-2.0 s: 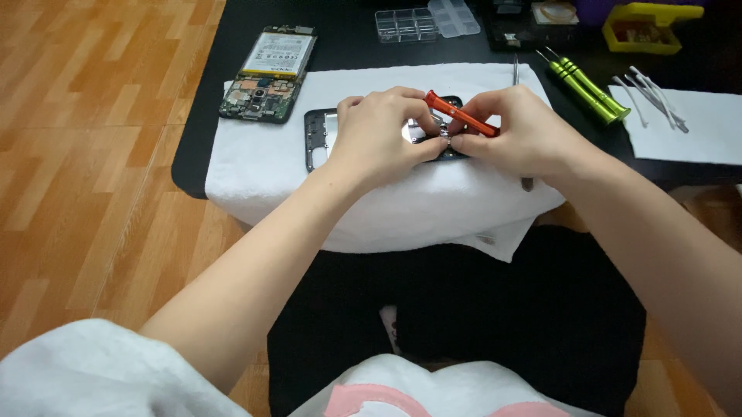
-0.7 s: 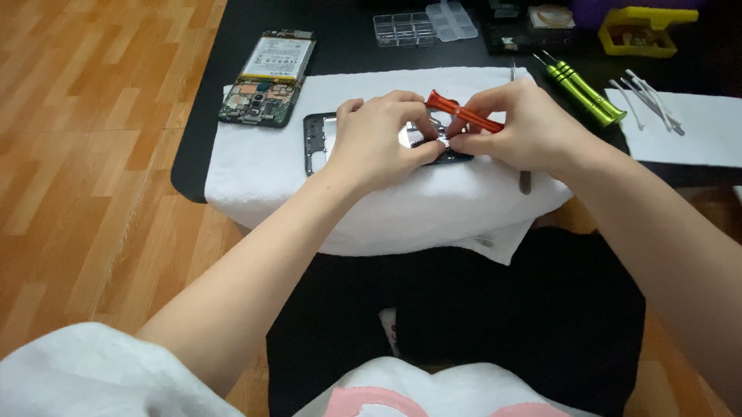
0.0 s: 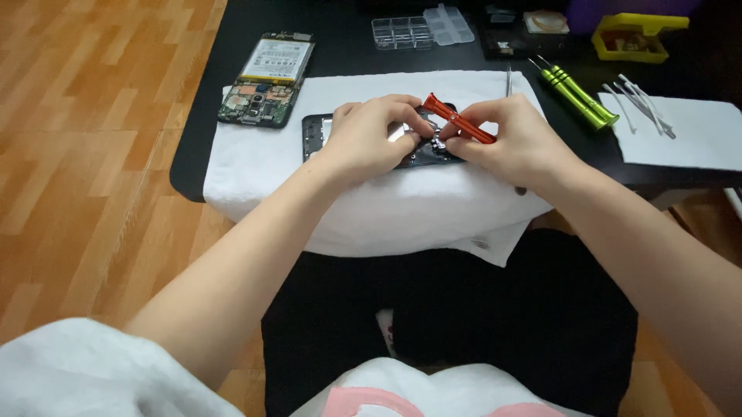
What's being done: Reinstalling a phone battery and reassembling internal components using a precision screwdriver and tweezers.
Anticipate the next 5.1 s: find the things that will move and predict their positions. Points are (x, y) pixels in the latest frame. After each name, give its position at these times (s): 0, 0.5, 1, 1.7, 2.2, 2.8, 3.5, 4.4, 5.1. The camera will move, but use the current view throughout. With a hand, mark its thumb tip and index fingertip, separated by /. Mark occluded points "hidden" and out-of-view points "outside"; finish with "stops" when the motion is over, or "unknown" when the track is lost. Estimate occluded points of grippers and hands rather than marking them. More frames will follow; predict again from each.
red precision screwdriver: (459, 120) (456, 124) (462, 112) (462, 118) (464, 120) (451, 131) (458, 114) (460, 119) (472, 87)
small metal bracket: (436, 140) (437, 141) (440, 137) (445, 138) (440, 139) (433, 144) (436, 134) (439, 136) (443, 119)
left hand: (413, 138)/(428, 134) (420, 140)/(428, 132) (437, 141)/(431, 135) (441, 146)/(433, 138) (431, 131)/(430, 133) (416, 135)/(425, 130) (426, 139)/(426, 133) (431, 147)/(431, 136) (429, 109)/(432, 111)
right hand: (448, 151)/(443, 138) (448, 150)/(447, 141) (444, 150)/(448, 137) (452, 146)/(446, 130) (453, 151)/(451, 135) (447, 151)/(443, 131) (442, 155)/(443, 136) (447, 146)/(446, 130) (451, 121)/(441, 122)

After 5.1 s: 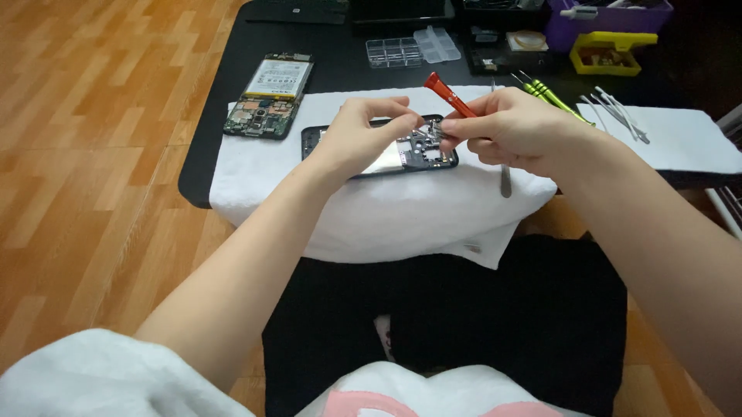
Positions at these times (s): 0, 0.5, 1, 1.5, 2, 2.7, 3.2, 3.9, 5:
red precision screwdriver: (457, 101) (464, 95) (465, 95) (447, 124) (453, 125) (440, 145) (441, 142) (445, 139) (436, 141)
small metal bracket: (431, 131) (437, 131) (440, 127) (431, 148) (428, 150) (426, 152) stops
left hand: (418, 122)/(421, 124) (433, 131)/(432, 137) (427, 128)/(432, 138) (398, 144)/(410, 126) (399, 146)/(410, 132) (400, 149)/(410, 133) (400, 146)/(408, 137) (407, 149)/(410, 136) (412, 155)/(412, 131)
right hand: (439, 132)/(431, 133) (443, 126)/(436, 119) (443, 130)/(442, 125) (443, 154)/(432, 136) (441, 155)/(433, 136) (437, 160)/(428, 144) (436, 158)/(433, 146) (440, 161)/(437, 144) (437, 160)/(428, 145)

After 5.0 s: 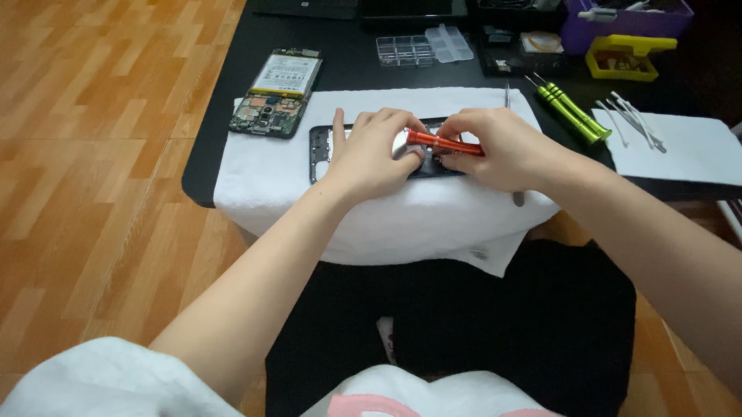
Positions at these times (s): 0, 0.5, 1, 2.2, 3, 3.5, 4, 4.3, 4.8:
red precision screwdriver: (448, 142) (450, 124) (460, 118) (459, 121) (458, 124) (474, 164) (477, 176) (457, 154) (297, 215)
small metal bracket: (432, 155) (434, 149) (439, 154) (444, 156) (441, 153) (444, 146) (444, 151) (436, 136) (442, 146)
left hand: (422, 156)/(423, 132) (434, 158)/(423, 134) (443, 165)/(435, 139) (441, 155)/(444, 140) (422, 164)/(433, 160) (431, 165)/(428, 161) (429, 170)/(424, 158) (424, 159)/(426, 145) (354, 63)/(365, 63)
right hand: (447, 162)/(439, 146) (446, 165)/(439, 155) (447, 168)/(463, 148) (451, 153)/(458, 147) (445, 153)/(465, 134) (466, 169)/(457, 166) (473, 179)/(452, 166) (451, 160)/(449, 162) (328, 204)/(206, 175)

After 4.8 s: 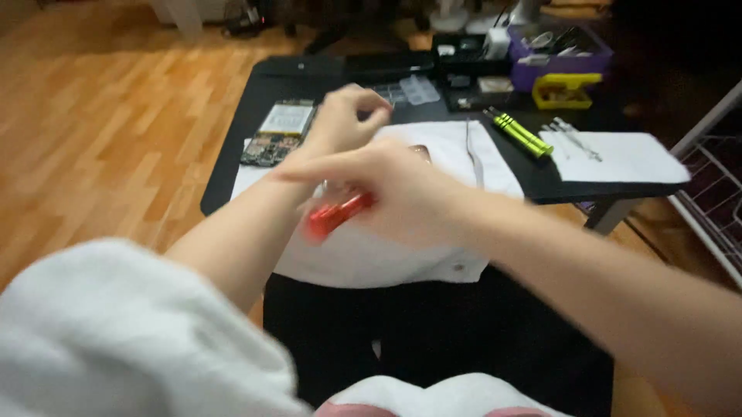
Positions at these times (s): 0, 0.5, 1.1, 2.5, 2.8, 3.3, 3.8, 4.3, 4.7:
red precision screwdriver: (341, 213) (110, 346) (487, 66) (460, 90) (463, 88) (510, 103) (535, 145) stops
left hand: (383, 112)/(392, 112) outside unknown
right hand: (363, 207)/(283, 180) (67, 384)/(60, 362) (484, 52)/(457, 82) (440, 93)/(439, 98) (444, 90)/(444, 94) (489, 99)/(483, 116) (501, 149)/(499, 159) (498, 151)/(498, 159) (502, 146)/(499, 159)

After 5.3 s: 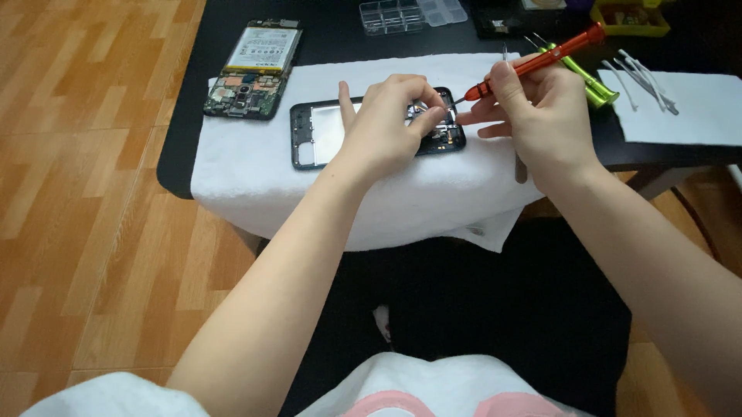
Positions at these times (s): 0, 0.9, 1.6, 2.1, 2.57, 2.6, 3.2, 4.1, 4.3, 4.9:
red precision screwdriver: (534, 64) (535, 56) (535, 56) (527, 59) (521, 55) (519, 55) (484, 43) (479, 43) (464, 47) (473, 47)
left hand: (439, 111)/(440, 123) (436, 95)/(444, 111) (419, 111)/(434, 101) (426, 125)/(434, 106) (430, 125)/(435, 108) (429, 125)/(435, 108) (428, 126)/(440, 113) (431, 125)/(436, 117) stops
right hand: (493, 61)/(477, 89) (496, 51)/(484, 73) (492, 65)/(490, 84) (482, 75)/(485, 87) (478, 76)/(478, 87) (475, 77)/(477, 85) (453, 81)/(483, 6) (458, 67)/outside (450, 69)/outside (448, 82)/outside

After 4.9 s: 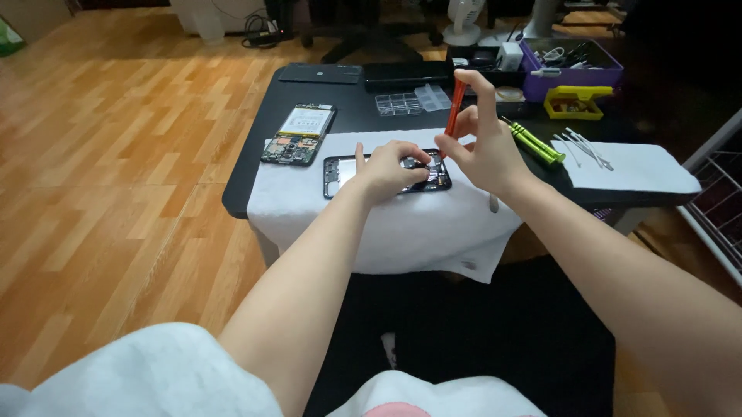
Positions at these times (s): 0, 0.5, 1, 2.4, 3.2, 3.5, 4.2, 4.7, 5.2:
right hand: (438, 140)/(457, 76) (439, 144)/(457, 75) (445, 143)/(457, 73) (441, 142)/(450, 73) (443, 142)/(455, 76) (432, 139)/(449, 78) (441, 140)/(455, 76) (445, 132)/(477, 76) (449, 133)/(477, 79)

